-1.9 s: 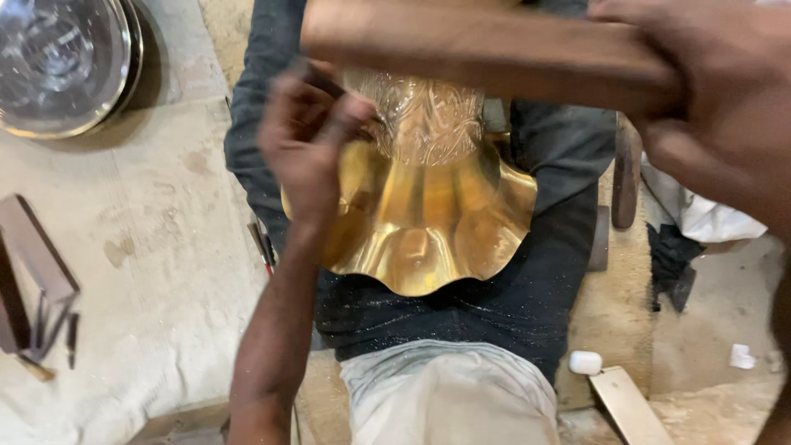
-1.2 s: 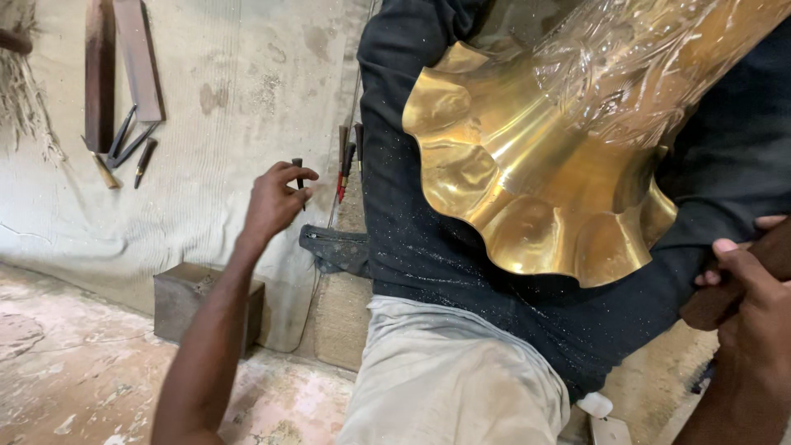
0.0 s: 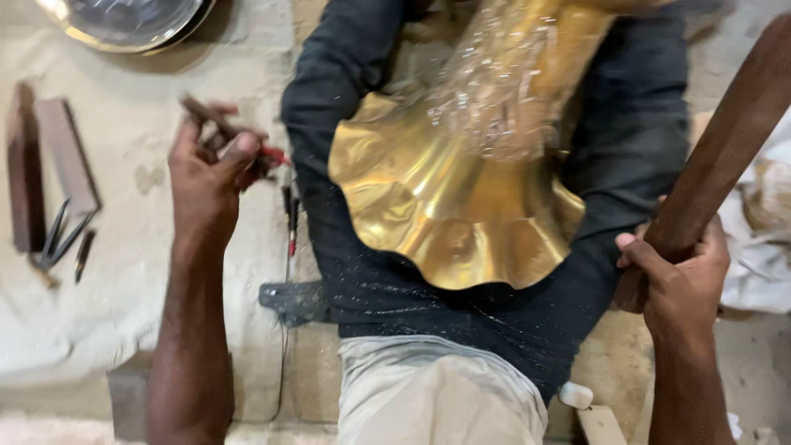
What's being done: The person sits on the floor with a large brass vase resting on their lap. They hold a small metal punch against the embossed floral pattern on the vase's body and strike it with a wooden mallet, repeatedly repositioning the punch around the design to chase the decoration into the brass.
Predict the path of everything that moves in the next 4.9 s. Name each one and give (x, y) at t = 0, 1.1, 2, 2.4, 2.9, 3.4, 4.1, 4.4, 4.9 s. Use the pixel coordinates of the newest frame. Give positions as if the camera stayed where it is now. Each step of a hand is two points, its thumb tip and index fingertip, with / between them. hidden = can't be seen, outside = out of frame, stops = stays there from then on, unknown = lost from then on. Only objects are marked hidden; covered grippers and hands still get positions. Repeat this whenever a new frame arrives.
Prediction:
long wooden mallet stick: (717, 155) (662, 134) (705, 135) (647, 100) (615, 75) (626, 73) (601, 61) (557, 50) (568, 51)
brown-handled punch with red band: (225, 127) (535, 110) (538, 93) (528, 87) (512, 85) (517, 70) (493, 71) (486, 81) (476, 74)
left hand: (249, 136)/(237, 114) (526, 140)/(560, 81) (523, 130)/(553, 71) (520, 123)/(539, 73) (507, 97)/(544, 42) (515, 95)/(531, 39) (483, 76)/(500, 47) (487, 84)/(491, 33) (476, 89)/(459, 47)
right hand: (622, 231)/(663, 209) (726, 223)/(735, 187) (731, 217)/(763, 166) (704, 205)/(768, 110) (714, 171)/(749, 86) (720, 156)/(775, 84) (721, 165)/(746, 80) (711, 170)/(724, 72) (715, 161)/(705, 77)

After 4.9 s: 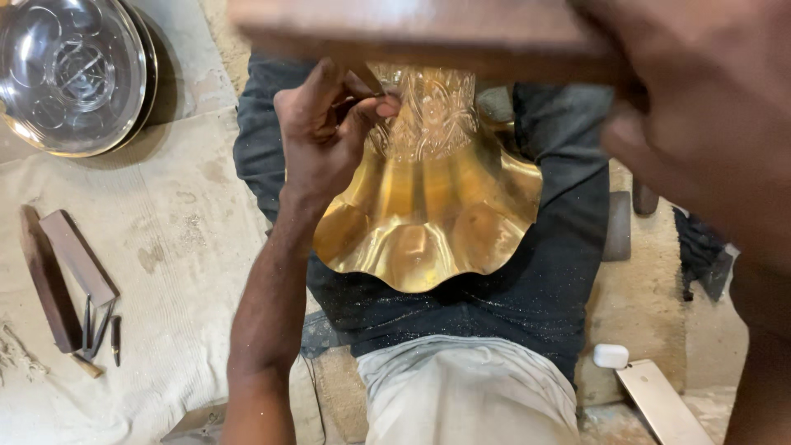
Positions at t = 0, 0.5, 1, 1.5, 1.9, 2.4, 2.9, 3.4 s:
large brass vase with fluted rim: (423, 155) (423, 155) (423, 155) (423, 155) (423, 155) (426, 140) (422, 122) (423, 129)
long wooden mallet stick: (445, 35) (438, 25) (468, 32) (517, 22) (601, 189) (594, 190) (557, 222) (518, 225)
brown-handled punch with red band: (368, 82) (358, 77) (357, 84) (320, 92) (226, 17) outside hidden hidden
left hand: (381, 93)/(351, 60) (385, 94)/(350, 35) (380, 96)/(356, 61) (327, 84)/(277, 37) (276, 49)/(246, 19) (412, 13)/outside outside outside
right hand: (618, 97)/(577, 20) (606, 77)/(604, 20) (630, 81)/(608, 4) (642, 95)/(636, 2) (552, 256)/(556, 230) (536, 232)/(532, 187) (466, 291)/(471, 244) (457, 305)/(456, 249)

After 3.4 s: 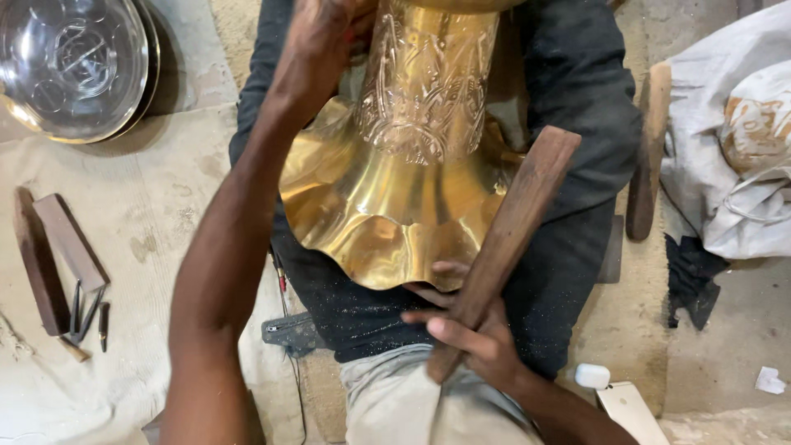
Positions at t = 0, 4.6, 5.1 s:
large brass vase with fluted rim: (418, 148) (405, 163) (405, 163)
long wooden mallet stick: (507, 247) (534, 240) (534, 240)
left hand: outside/(348, 6) (205, 253)/(225, 264) (199, 259)/(220, 269)

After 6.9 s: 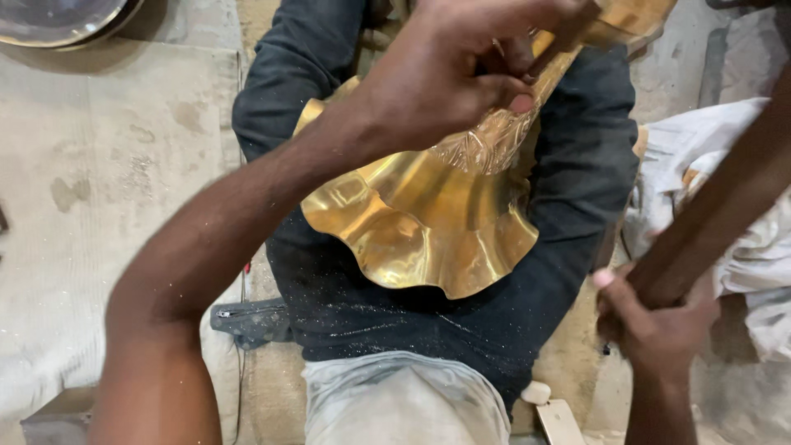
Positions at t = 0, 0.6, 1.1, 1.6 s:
long wooden mallet stick: (723, 204) (770, 112) (675, 69) (747, 69)
brown-handled punch with red band: (554, 52) (578, 83) (560, 78) (564, 70)
left hand: (529, 86)/(568, 23) (508, 85)/(601, 45) (521, 97)/(590, 36) (516, 88)/(584, 36)
right hand: (606, 273)/(648, 246) (698, 165)/(743, 135) (703, 152)/(751, 111) (708, 161)/(730, 164)

